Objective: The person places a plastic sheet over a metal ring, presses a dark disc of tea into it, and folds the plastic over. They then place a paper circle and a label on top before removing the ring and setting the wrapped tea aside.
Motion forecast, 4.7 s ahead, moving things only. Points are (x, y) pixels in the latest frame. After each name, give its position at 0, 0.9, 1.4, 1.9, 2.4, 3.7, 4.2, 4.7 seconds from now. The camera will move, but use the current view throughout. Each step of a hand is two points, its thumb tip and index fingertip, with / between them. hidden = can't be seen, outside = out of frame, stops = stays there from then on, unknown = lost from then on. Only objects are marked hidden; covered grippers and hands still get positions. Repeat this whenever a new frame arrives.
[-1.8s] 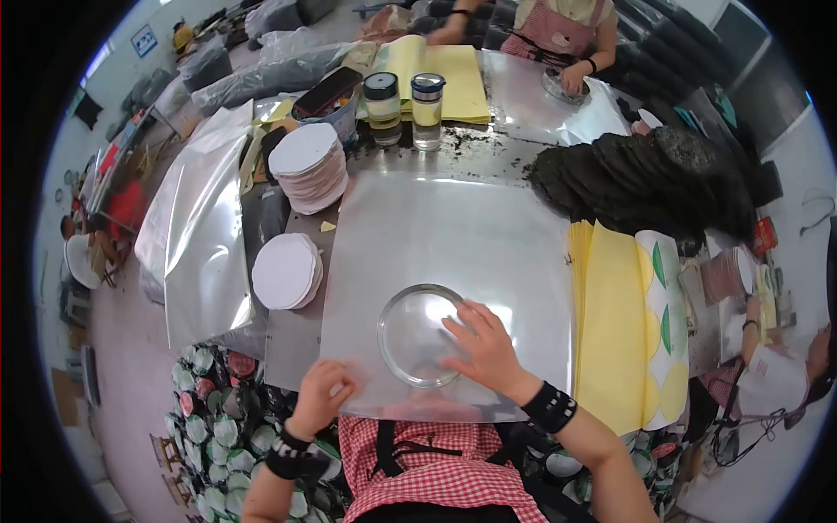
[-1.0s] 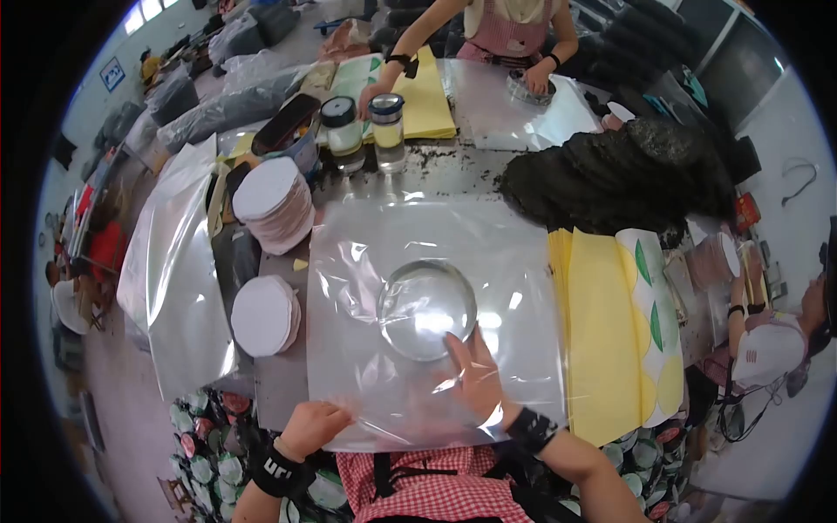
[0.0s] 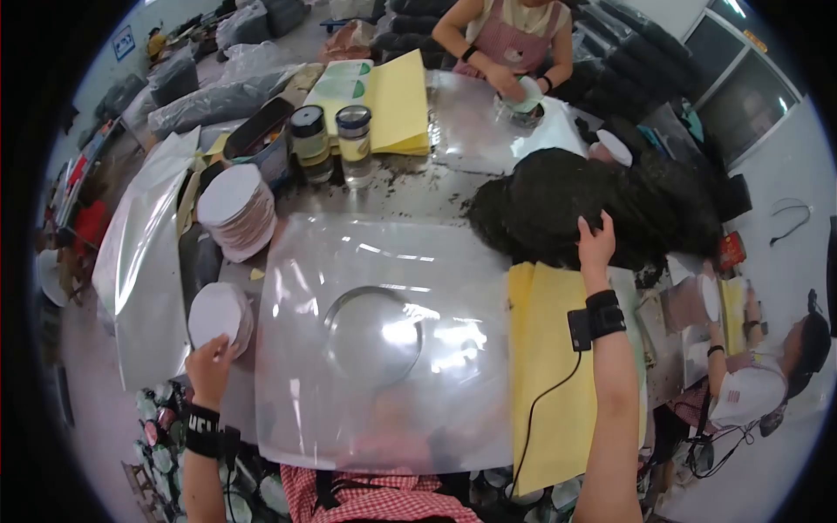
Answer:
clear plastic sheet: (386, 340) (386, 340) (386, 340) (383, 343) (385, 339) (383, 359) (378, 351) (368, 357)
dark tea disc: (565, 199) (361, 332) (367, 336) (370, 345) (351, 351) (354, 359) (366, 367) (384, 366)
left hand: (228, 349)/(226, 337) (358, 375)/(352, 294) (364, 371)/(359, 327) (375, 488)/(381, 464) (388, 409)/(359, 381) (371, 375)/(367, 359) (388, 387)/(379, 342) (393, 390)/(379, 340)
right hand: (586, 218)/(600, 213) (386, 363)/(384, 298) (387, 336)/(389, 311) (384, 373)/(390, 309) (466, 402)/(475, 389) (413, 312)/(401, 317) (386, 380)/(388, 375) (610, 376)/(621, 374)

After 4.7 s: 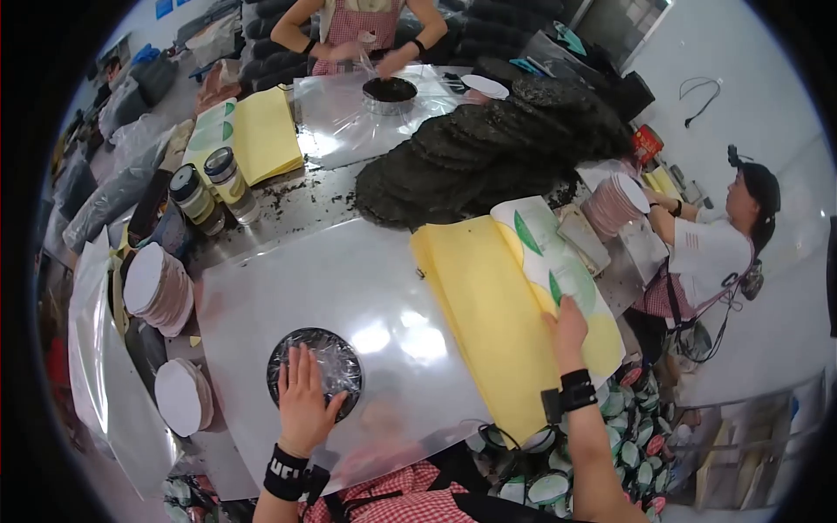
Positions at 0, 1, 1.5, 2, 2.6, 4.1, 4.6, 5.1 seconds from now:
metal ring: (315, 377) (315, 377) (315, 374) (352, 413) (331, 443) (312, 358) stops
clear plastic sheet: (318, 374) (308, 375) (308, 375) (260, 504) hidden hidden hidden hidden
dark tea disc: (315, 375) (311, 374) (312, 374) (263, 502) hidden hidden hidden hidden
round green and white label: (568, 288) (303, 383) (306, 379) (257, 505) hidden hidden hidden hidden
dark tea disc: hidden hidden hidden hidden (469, 160) (476, 126) (390, 178) (265, 328)
white paper circle: (179, 396) (179, 396) (179, 396) (179, 396) (179, 396) (177, 395) (175, 395) (293, 363)
left hand: (341, 395)/(309, 354) (343, 398)/(330, 367) (282, 405)/(271, 383) (311, 451)/(285, 421) (288, 498)/(280, 489) (200, 422)/(193, 409) (201, 421)/(195, 408) (314, 420)/(312, 401)
right hand: (554, 302)/(565, 296) (343, 410)/(346, 389) (298, 412)/(274, 374) (305, 421)/(297, 407) (378, 472)/(377, 454) (500, 140)/(497, 163) (427, 189)/(442, 189) (364, 314)/(373, 302)

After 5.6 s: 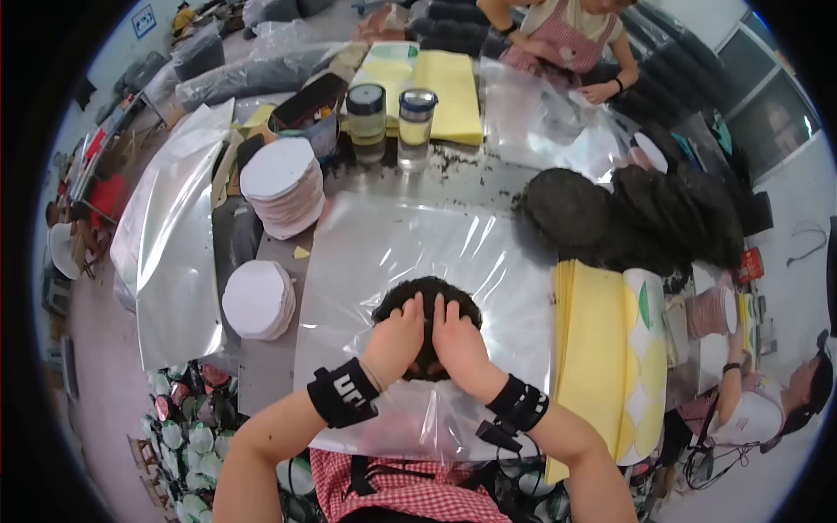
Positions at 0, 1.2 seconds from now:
left hand: (408, 354)/(413, 296) (384, 391)/(355, 347)
right hand: (445, 322)/(442, 289) (428, 357)/(445, 300)

